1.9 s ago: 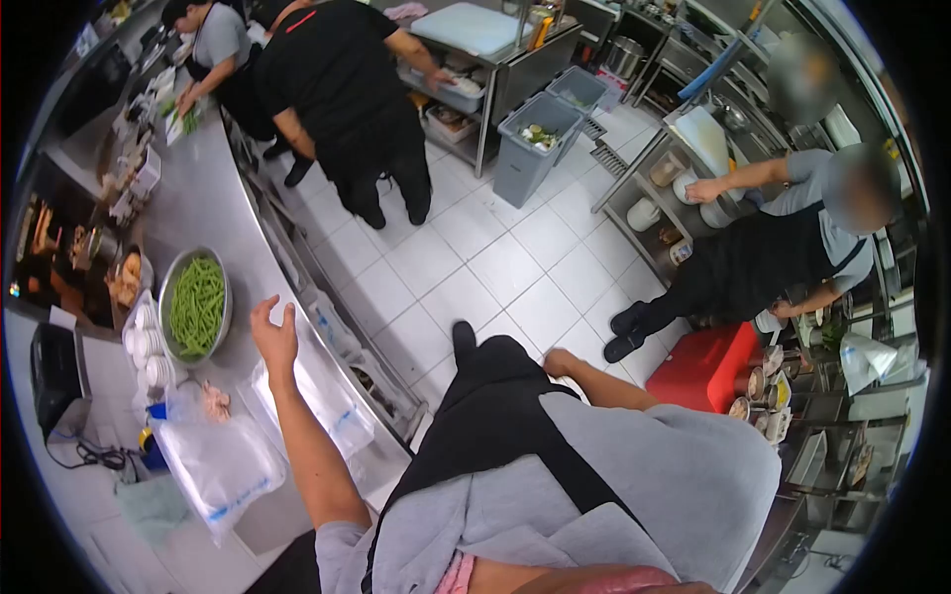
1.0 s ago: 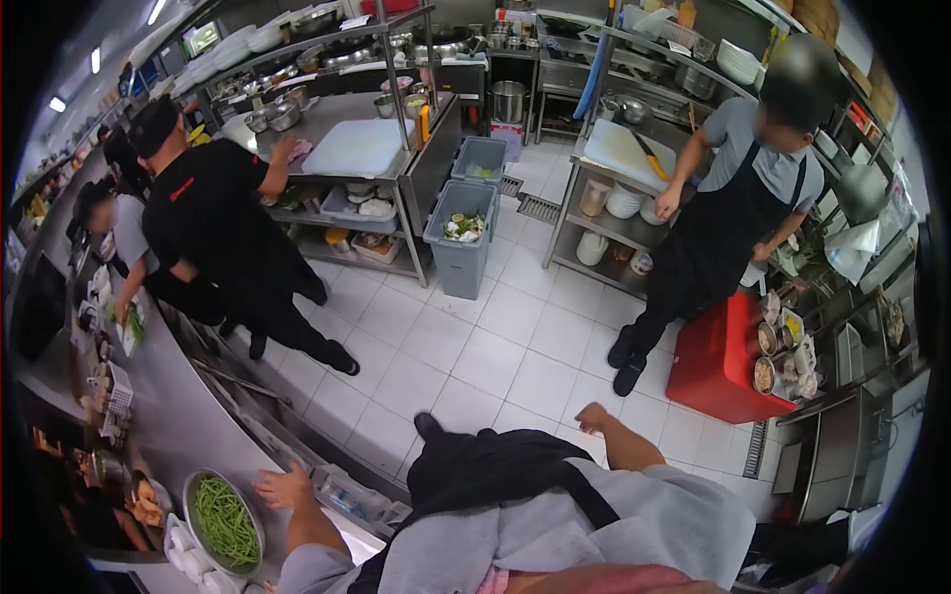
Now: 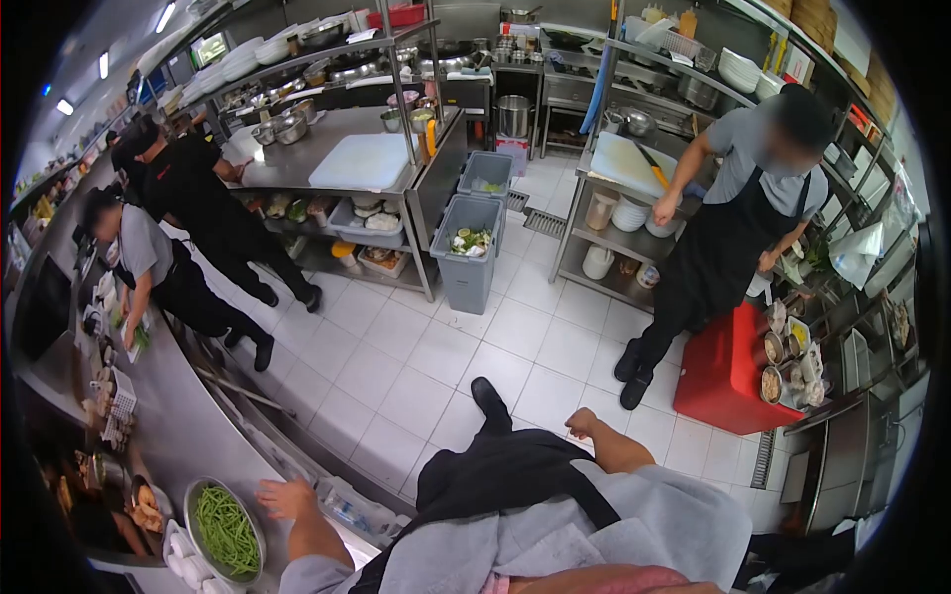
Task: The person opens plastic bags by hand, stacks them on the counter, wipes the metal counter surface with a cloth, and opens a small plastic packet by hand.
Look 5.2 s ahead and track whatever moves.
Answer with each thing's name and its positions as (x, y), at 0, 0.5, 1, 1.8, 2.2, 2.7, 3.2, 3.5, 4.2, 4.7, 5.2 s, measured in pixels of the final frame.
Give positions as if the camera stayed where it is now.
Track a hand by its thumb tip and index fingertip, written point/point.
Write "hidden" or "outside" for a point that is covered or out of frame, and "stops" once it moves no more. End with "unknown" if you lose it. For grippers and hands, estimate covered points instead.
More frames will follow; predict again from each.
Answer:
right hand: (561, 424)/(569, 434) (552, 425)/(558, 432) (549, 428)/(555, 434) (545, 426)/(551, 434) (549, 432)/(564, 429) (538, 418)/(556, 432) (547, 429)/(549, 435) (545, 429)/(547, 433) (545, 427)/(548, 430) (539, 429)/(542, 431) (630, 457)/(633, 460)

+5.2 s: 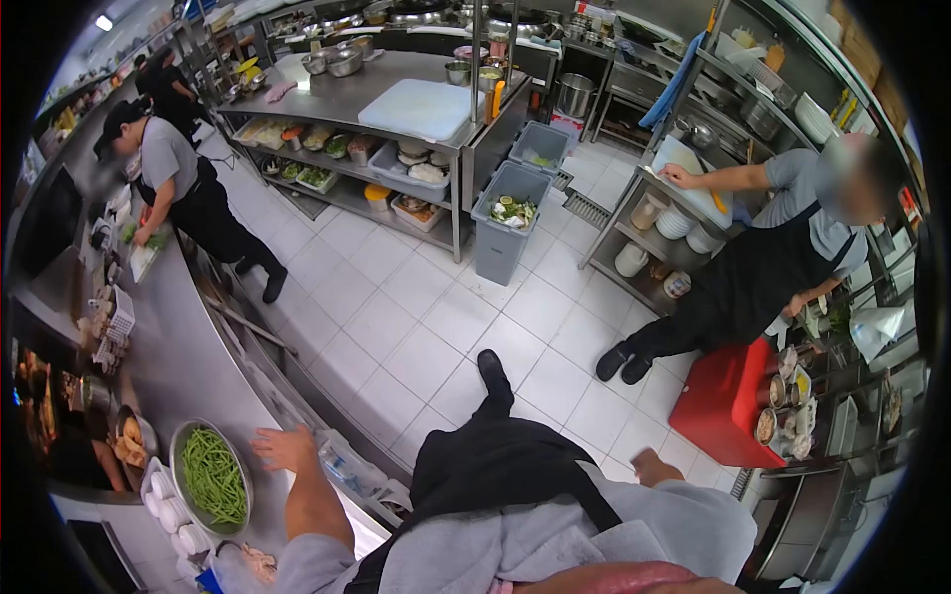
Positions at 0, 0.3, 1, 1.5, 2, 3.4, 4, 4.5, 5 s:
right hand: (627, 464)/(629, 467) (607, 497)/(607, 499) (584, 452)/(583, 450) (576, 442)/(575, 439) (561, 446)/(559, 440) (549, 429)/(549, 424) (554, 414)/(555, 411) (554, 426)/(554, 424) (556, 433)/(556, 430)

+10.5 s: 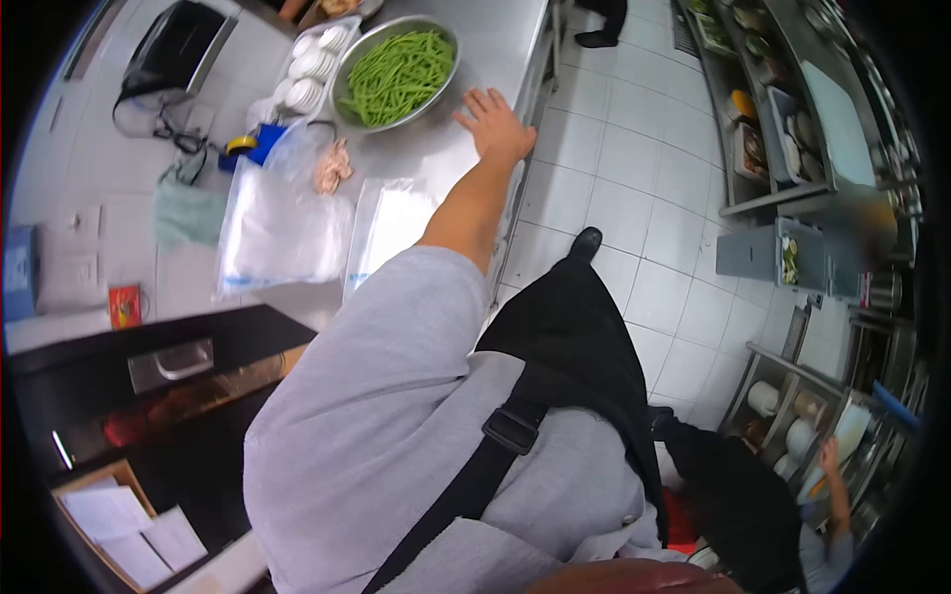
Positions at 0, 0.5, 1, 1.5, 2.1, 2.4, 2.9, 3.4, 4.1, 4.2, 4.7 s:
clear plastic bag with blue stripe: hidden hidden hidden hidden (399, 244) (389, 233) (371, 231) (381, 234) (388, 227) (385, 231) (308, 216)
stack of flat plastic bags: (391, 230) (391, 230) (391, 230) (414, 248) (424, 249) (440, 253) stops
left hand: (529, 129)/(488, 89) (533, 250)/(526, 214) (414, 301)/(375, 271) (408, 297)/(378, 268) (427, 286)/(396, 260) (406, 277)/(384, 267) (348, 258)/(342, 269) (350, 256)/(348, 266) (405, 265)/(390, 258) (398, 253)/(382, 250) (255, 237)/(254, 235)
right hand: (628, 393)/(625, 391) (634, 386)/(629, 386) (550, 327)/(550, 322) (436, 233)/(416, 216) (441, 207)/(440, 202) (424, 197)/(418, 191) (385, 178)/(395, 172) (405, 188)/(411, 181) (391, 193)/(375, 184) (386, 191)/(380, 185) (293, 132)/(296, 129)

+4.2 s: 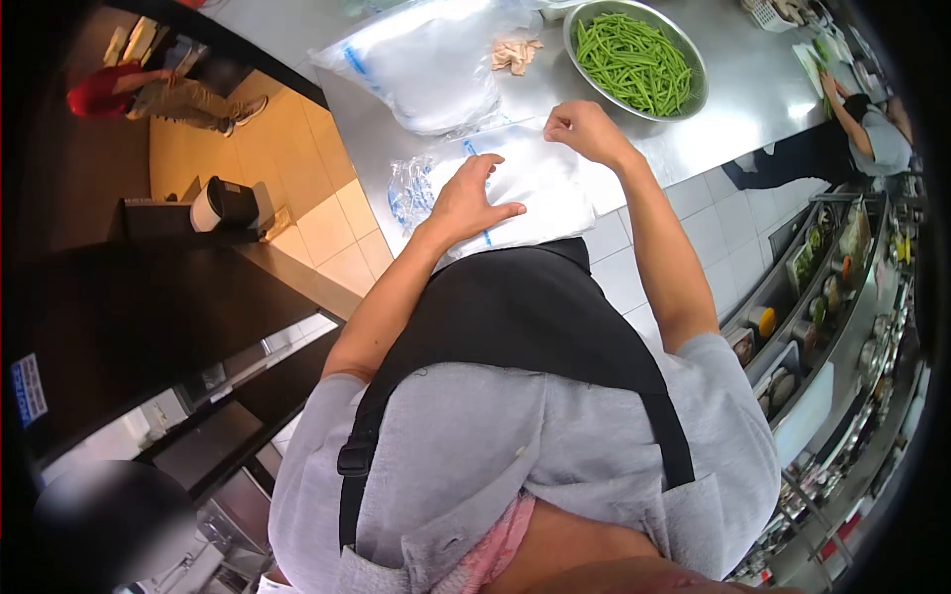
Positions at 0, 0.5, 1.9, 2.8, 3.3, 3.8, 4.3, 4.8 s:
clear plastic bag with blue stripe: (520, 166) (499, 99) (485, 204) (436, 40) (415, 37) (390, 24) (405, 57) (424, 59)
bundle of opened plastic bags: (422, 64) (422, 64) (422, 64) (422, 64) (424, 60) (396, 39) (410, 69) (424, 66)
left hand: (516, 197)/(502, 177) (439, 58)/(436, 54) (432, 111)/(440, 101) (377, 94)/(387, 95) (363, 55)/(384, 57) (427, 78)/(385, 64) (423, 116)/(407, 84) (417, 115)/(391, 92)
right hand: (554, 140)/(551, 128) (572, 26)/(572, 24) (599, 24)/(596, 40) (491, 65)/(488, 66) (459, 77)/(457, 77) outside/(433, 14) (453, 111)/(449, 74) (499, 97)/(496, 70)

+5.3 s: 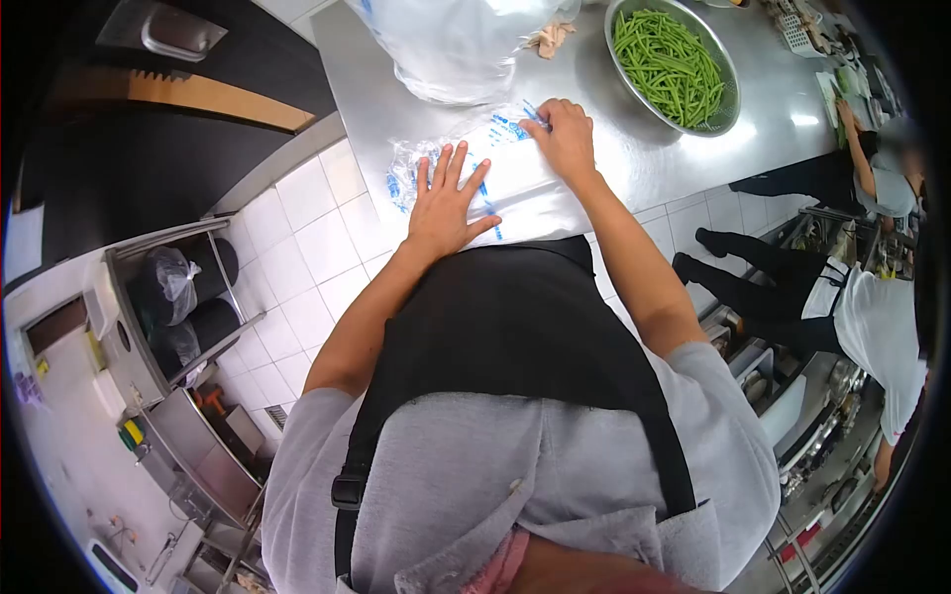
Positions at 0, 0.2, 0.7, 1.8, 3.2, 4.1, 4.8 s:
clear plastic bag with blue stripe: hidden hidden (520, 197) (543, 178) (527, 62) (459, 20) (406, 14)
bundle of opened plastic bags: (453, 49) (453, 49) (453, 49) (453, 49) (453, 49) (453, 49) (409, 32)
left hand: (497, 219)/(488, 164) (494, 211)/(486, 166) (490, 202)/(488, 166) (533, 172)/(525, 151) (395, 3)/(408, 50) (384, 26)/(394, 30) (343, 74)/(323, 41)
right hand: (530, 124)/(542, 111) (535, 111)/(543, 102) (578, 190)/(578, 183) (579, 116)/(581, 114) (689, 22)/(673, 39) (509, 48)/(501, 50) (500, 6)/(480, 11)

